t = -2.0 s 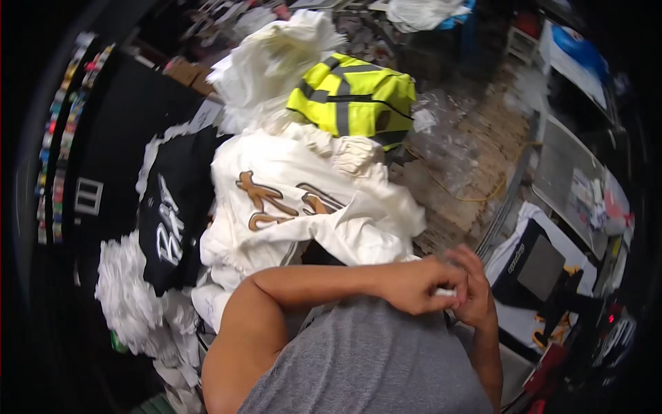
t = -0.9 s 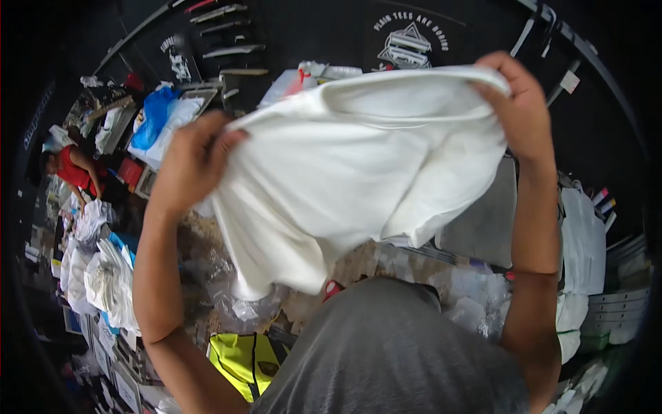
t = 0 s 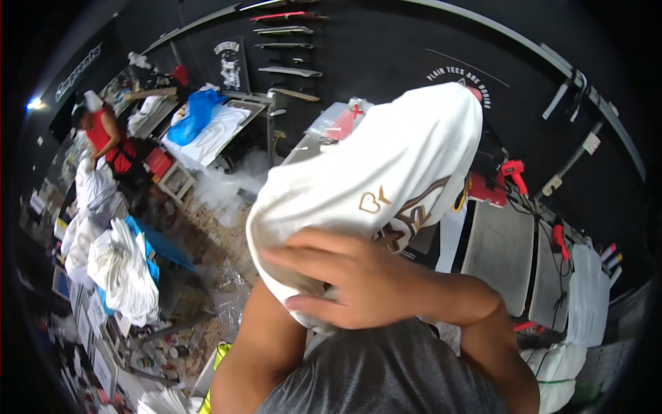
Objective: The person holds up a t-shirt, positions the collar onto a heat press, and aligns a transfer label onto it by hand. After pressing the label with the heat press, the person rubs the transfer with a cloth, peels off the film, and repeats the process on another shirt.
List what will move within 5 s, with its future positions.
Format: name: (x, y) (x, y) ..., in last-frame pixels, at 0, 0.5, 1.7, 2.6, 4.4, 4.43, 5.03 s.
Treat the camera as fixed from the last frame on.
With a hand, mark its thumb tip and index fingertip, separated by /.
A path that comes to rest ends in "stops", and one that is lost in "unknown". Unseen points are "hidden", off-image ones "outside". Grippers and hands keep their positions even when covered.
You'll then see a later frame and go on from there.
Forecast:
white t-shirt with gold BAD KOI print: (372, 176) (403, 262) (479, 173) (461, 121) (446, 103) (446, 103) (438, 121)
left hand: (338, 194)/(358, 183) (389, 252)/(409, 254) (417, 32)/(420, 33) outside outside outside outside
right hand: (303, 289)/(278, 219) (480, 258)/(487, 249) (617, 129)/(622, 135) (587, 46)/(589, 49) (582, 41)/(584, 48) (582, 41)/(584, 48) (593, 53)/(599, 59)

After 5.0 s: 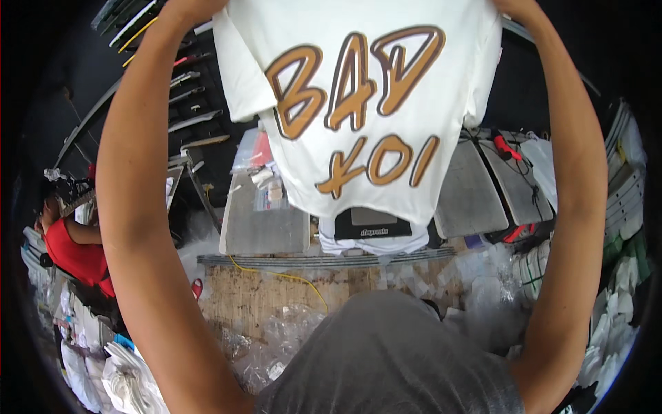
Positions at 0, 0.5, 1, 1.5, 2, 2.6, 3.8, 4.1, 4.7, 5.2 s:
white t-shirt with gold BAD KOI print: (357, 98) (361, 92) (363, 77) (367, 68) (346, 73) (433, 130) (366, 86) (359, 135) (372, 262) (373, 229)
left hand: outside outside outside outside outside (291, 125)/(290, 130) outside (137, 57)/(146, 54) (279, 253)/(281, 254) (291, 217)/(294, 218)

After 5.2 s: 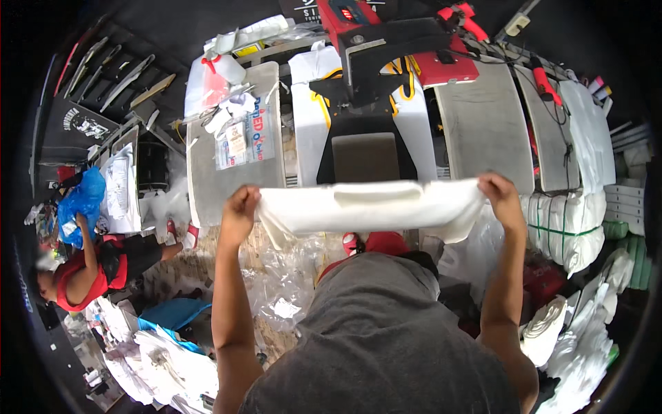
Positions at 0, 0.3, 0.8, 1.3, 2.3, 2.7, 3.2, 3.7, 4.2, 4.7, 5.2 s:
white t-shirt with gold BAD KOI print: (367, 209) (368, 186) (371, 197) (364, 183) (365, 175) (367, 179) (363, 178) (364, 178) (367, 177) (363, 176) (361, 180)
left hand: (256, 193)/(261, 192) (298, 158)/(301, 147) (314, 193)/(318, 185) (314, 153)/(313, 152) (314, 136)/(312, 138) (309, 153)/(308, 152) (317, 136)/(318, 138) (319, 133)/(319, 135) (330, 158)/(335, 142) (334, 200)/(342, 188) (352, 224)/(355, 201)
right hand: (478, 183)/(474, 177) (430, 149)/(425, 137) (430, 183)/(431, 180) (411, 147)/(413, 147) (404, 128)/(407, 129) (412, 142)/(415, 142) (403, 128)/(403, 128) (401, 128)/(400, 127) (405, 150)/(399, 140) (363, 197)/(360, 190) (396, 190)/(397, 182)

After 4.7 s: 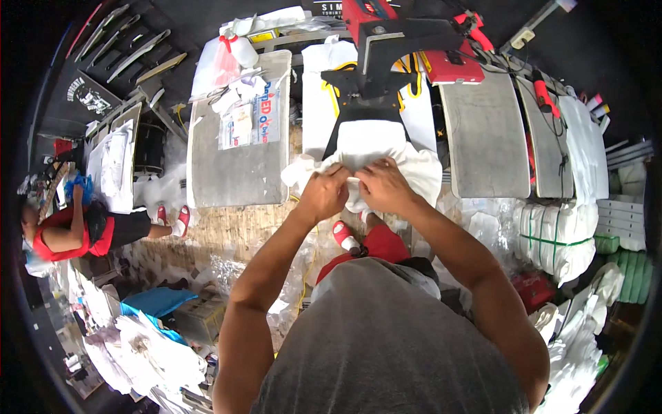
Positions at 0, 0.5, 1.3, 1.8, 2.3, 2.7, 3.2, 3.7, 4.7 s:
small transfer label film: hidden hidden hidden hidden (246, 121) (248, 123) (246, 120) (339, 148) (372, 140)
left hand: (338, 185)/(347, 174) (353, 212)/(358, 189) (358, 145)/(351, 120) (336, 128)/(338, 130) (238, 123)/(237, 121) (246, 117)/(241, 114) (237, 112)/(234, 110) (325, 129)/(329, 121) (361, 151)/(363, 134)
right hand: (367, 185)/(364, 177) (400, 179)/(402, 171) (388, 140)/(388, 127) (368, 132)/(370, 123) (435, 145)/(428, 136) (449, 194)/(447, 188) (450, 202)/(450, 198) (441, 157)/(439, 148) (383, 153)/(383, 133)

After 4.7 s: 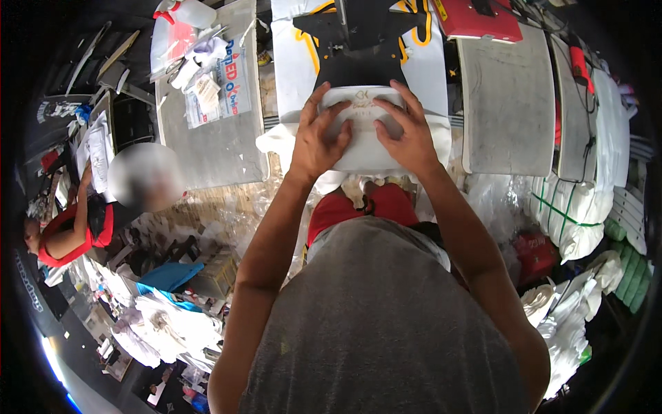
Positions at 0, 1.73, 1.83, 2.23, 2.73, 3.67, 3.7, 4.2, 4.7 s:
red and black heat press head: (440, 12) (440, 12) (440, 12) (440, 12) (440, 12) (440, 12) (440, 12) (428, 60) (391, 63)
left hand: (349, 123)/(349, 102) (289, 133)/(285, 118) (299, 131)/(297, 117) (348, 121)/(351, 102) (349, 121)/(351, 102) (271, 137)/(268, 123) (268, 141)/(266, 128) (258, 158)/(255, 148) (234, 146)/(234, 141)

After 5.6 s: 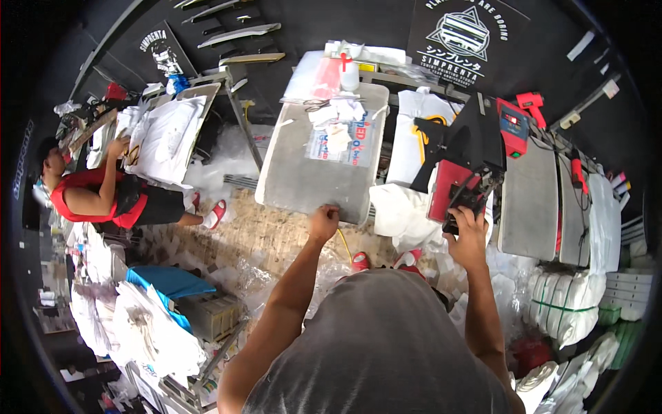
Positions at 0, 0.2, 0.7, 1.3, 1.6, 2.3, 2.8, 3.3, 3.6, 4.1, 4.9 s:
small white cloth: (349, 110) (349, 110) (349, 110) (349, 110) (352, 110) (431, 200) (439, 252) (431, 247) (427, 241) (416, 238) hidden
left hand: (334, 210)/(334, 207) (333, 209)/(335, 206) (331, 208)/(332, 205) (327, 151)/(327, 144) (342, 113)/(344, 107) (410, 168)/(418, 157) (423, 229)/(431, 220) (426, 237)/(436, 219) (420, 238)/(429, 212) (412, 222)/(414, 211) (364, 237)/(363, 222)
right hand: (447, 233)/(450, 208) (447, 233)/(450, 208) (445, 232)/(449, 207) (444, 235)/(447, 210) (444, 240)/(447, 216) (454, 226)/(486, 174) (454, 240)/(457, 227) (431, 247)/(434, 230) (429, 238)/(431, 224) (412, 240)/(419, 227) (452, 241)/(458, 207)

